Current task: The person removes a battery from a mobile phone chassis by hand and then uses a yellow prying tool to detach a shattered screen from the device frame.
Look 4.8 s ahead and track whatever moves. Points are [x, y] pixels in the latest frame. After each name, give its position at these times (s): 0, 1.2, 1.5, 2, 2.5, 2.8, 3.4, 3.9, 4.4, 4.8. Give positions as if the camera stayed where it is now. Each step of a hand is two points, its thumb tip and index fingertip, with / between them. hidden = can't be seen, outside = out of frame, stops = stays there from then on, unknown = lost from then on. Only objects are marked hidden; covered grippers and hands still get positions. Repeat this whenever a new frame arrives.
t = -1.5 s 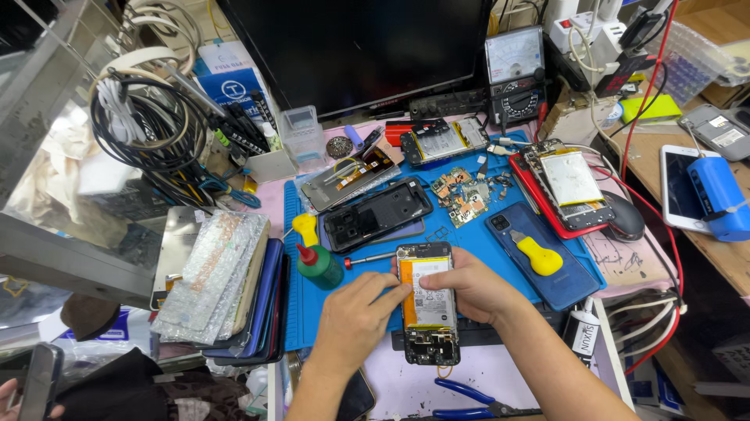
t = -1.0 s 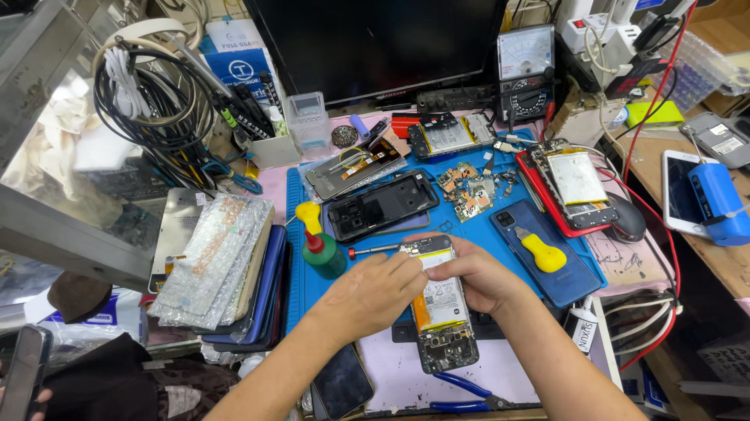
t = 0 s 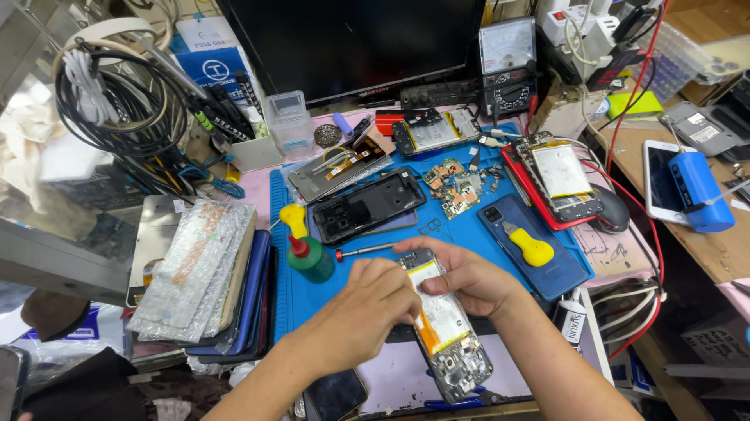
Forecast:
opened phone chassis: [445, 323] [421, 282] [443, 292] stops
white phone battery with orange tab: [439, 310] [423, 272] [444, 280] [447, 277] [447, 277] [448, 275] [443, 283] stops
left hand: [409, 321]/[409, 316] [401, 289]/[388, 298] [414, 300]/[399, 310] [425, 293]/[409, 306] [417, 286]/[404, 305] [421, 283]/[404, 300] [426, 253]/[415, 265] [429, 248]/[416, 263] [420, 251]/[410, 264] [434, 299]/[421, 302]
right hand: [426, 286]/[396, 249] [431, 238]/[406, 216] [463, 215]/[414, 231] [470, 204]/[420, 234] [487, 203]/[422, 237] [488, 202]/[424, 233] [467, 213]/[416, 239] [474, 210]/[422, 228] stops

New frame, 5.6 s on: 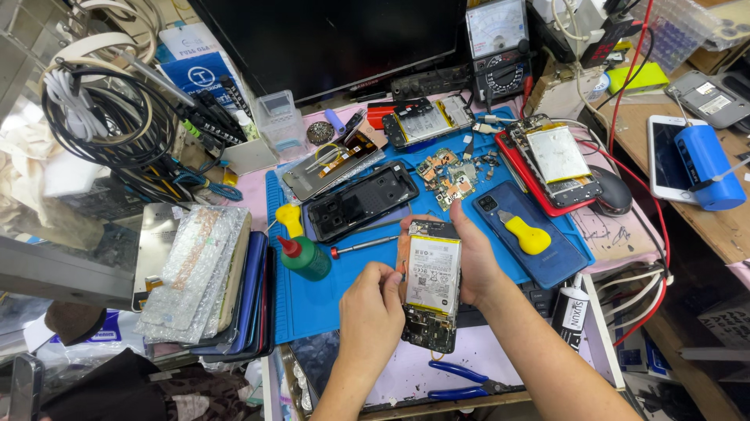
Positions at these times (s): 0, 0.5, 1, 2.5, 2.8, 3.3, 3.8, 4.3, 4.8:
opened phone chassis: [432, 285] [435, 287] [434, 291] [438, 288] [439, 295] [431, 300] [412, 288] [410, 305] [412, 308]
white phone battery with orange tab: [434, 276] [435, 278] [436, 280] [442, 279] [441, 283] [433, 290] [414, 270] [408, 288] [408, 293]
left hand: [397, 272]/[392, 278] [409, 278]/[403, 280] [415, 273]/[403, 281] [424, 245]/[410, 264] [417, 246]/[413, 267] [404, 263]/[397, 280] [388, 259]/[382, 285] [394, 256]/[393, 280] [396, 256]/[400, 283]
right hand: [459, 199]/[407, 225] [457, 200]/[405, 227] [455, 204]/[410, 227] [470, 213]/[421, 226] [472, 210]/[418, 229] [451, 214]/[406, 238] [406, 317]/[435, 303] [404, 285]/[416, 304] [417, 282]/[424, 302]

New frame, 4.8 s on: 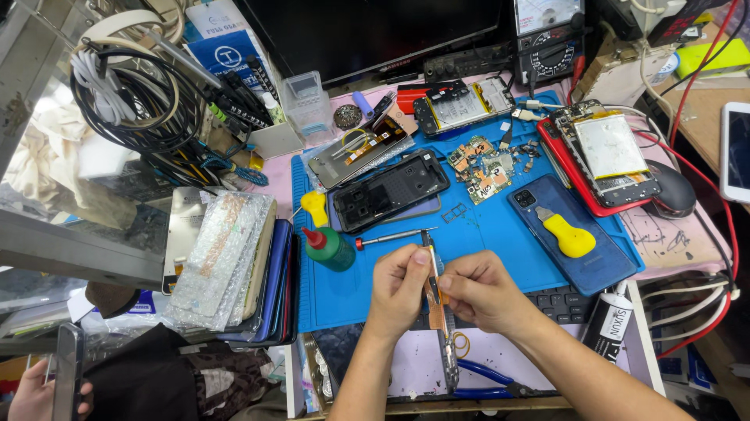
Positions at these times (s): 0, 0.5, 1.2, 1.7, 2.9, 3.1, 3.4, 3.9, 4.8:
opened phone chassis: [439, 309] [435, 296] [453, 303] [460, 311] [461, 297] [463, 294] [461, 293] [465, 296] [464, 266]
white phone battery with orange tab: [436, 292] [436, 279] [453, 298] [463, 301] [464, 285] [464, 282] [462, 281] [467, 284] [478, 258]
left hand: [424, 254]/[427, 281] [401, 249]/[415, 270] [438, 263]/[416, 278] [452, 267]/[437, 278] [446, 293]/[430, 305] [445, 290]/[429, 306] [441, 287]/[424, 308] [444, 289]/[423, 313] [496, 306]/[446, 270]
right hand: [446, 280]/[452, 301] [495, 237]/[498, 260] [449, 251]/[440, 243] [445, 248]/[441, 258] [455, 228]/[449, 236] [456, 226]/[449, 233] [459, 225]/[450, 233] [458, 227]/[454, 236] [491, 206]/[481, 215]

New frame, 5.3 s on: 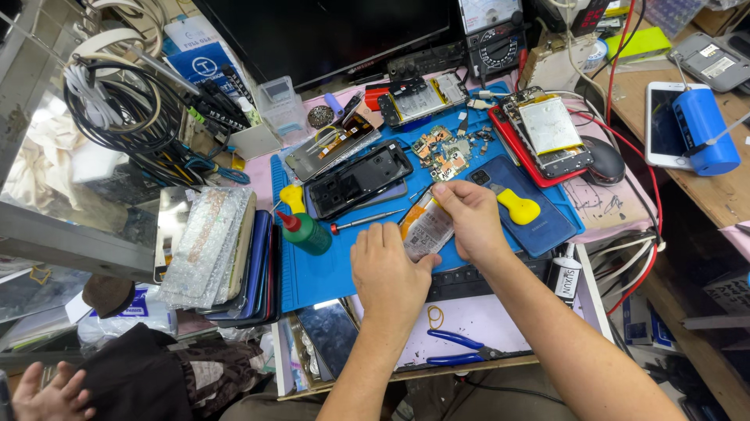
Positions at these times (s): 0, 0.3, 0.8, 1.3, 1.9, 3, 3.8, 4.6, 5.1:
opened phone chassis: [420, 234] [394, 222] [402, 219] [421, 195] [421, 207] [403, 244] [366, 260] [464, 230] [469, 234]
white phone battery with orange tab: [427, 229] [433, 241] [442, 298] [349, 281] [384, 261] stops
yellow prying tool: [518, 207] [518, 207] [518, 207] [518, 207] [518, 207] [518, 207] [518, 207] [515, 207] [535, 203]
left hand: [440, 262]/[404, 242] [418, 274]/[414, 270] [432, 312]/[418, 313] [330, 290]/[312, 270] [333, 287]/[326, 268] [395, 312]/[342, 251] [338, 254]/[322, 226] [441, 217]/[427, 192] [444, 226]/[429, 200]
right hand: [440, 188]/[431, 193] [446, 184]/[435, 192] [452, 181]/[441, 186] [478, 168]/[457, 164] [472, 169]/[448, 166] [478, 210]/[460, 205] [534, 289]/[530, 276] [513, 243]/[517, 212] [541, 234]/[542, 212]

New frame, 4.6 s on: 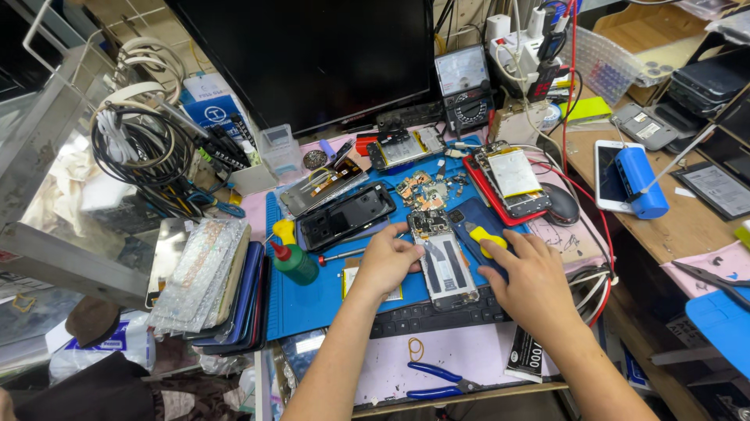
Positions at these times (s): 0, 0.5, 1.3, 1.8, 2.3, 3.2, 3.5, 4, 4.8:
white phone battery with orange tab: [368, 284] [368, 284] [371, 284] [372, 287] [392, 329] [387, 338] [385, 344] [395, 352] [367, 291]
yellow prying tool: [487, 240] [502, 236] [487, 241] [487, 241] [487, 241] [487, 241] [487, 241] [487, 241] [489, 233]
left hand: [422, 248]/[411, 226] [425, 256]/[412, 233] [357, 302]/[354, 264] [361, 307]/[353, 272] [360, 337]/[353, 305] [348, 356]/[354, 341] [345, 350]/[356, 343] [381, 364]/[382, 342] [362, 297]/[352, 264]
right hand: [485, 271]/[487, 243] [506, 262]/[506, 242] [493, 302]/[482, 305] [443, 349]/[438, 339] [397, 340]/[389, 335] [395, 352]/[387, 308] [408, 333]/[395, 334] [409, 327]/[402, 334] [483, 243]/[497, 225]

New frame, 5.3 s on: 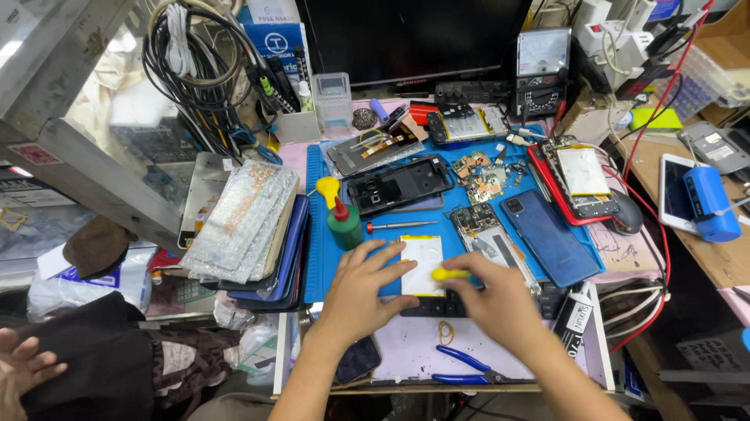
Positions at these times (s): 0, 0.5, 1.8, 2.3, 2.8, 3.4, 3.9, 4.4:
yellow prying tool: [450, 275] [431, 266] [415, 285] [435, 291] [425, 251] [458, 302] [418, 286] [406, 239]
left hand: [415, 306]/[415, 262] [407, 299]/[403, 260] [409, 301]/[401, 256] [397, 296]/[396, 254] [403, 296]/[396, 254] [403, 298]/[399, 256] [408, 294]/[399, 250] [412, 298]/[394, 253]
right hand: [457, 287]/[456, 272] [446, 262]/[434, 248] [431, 280]/[418, 268] [451, 290]/[444, 279] [437, 265]/[429, 254] [472, 300]/[469, 282] [435, 290]/[423, 277] [419, 251]/[407, 240]

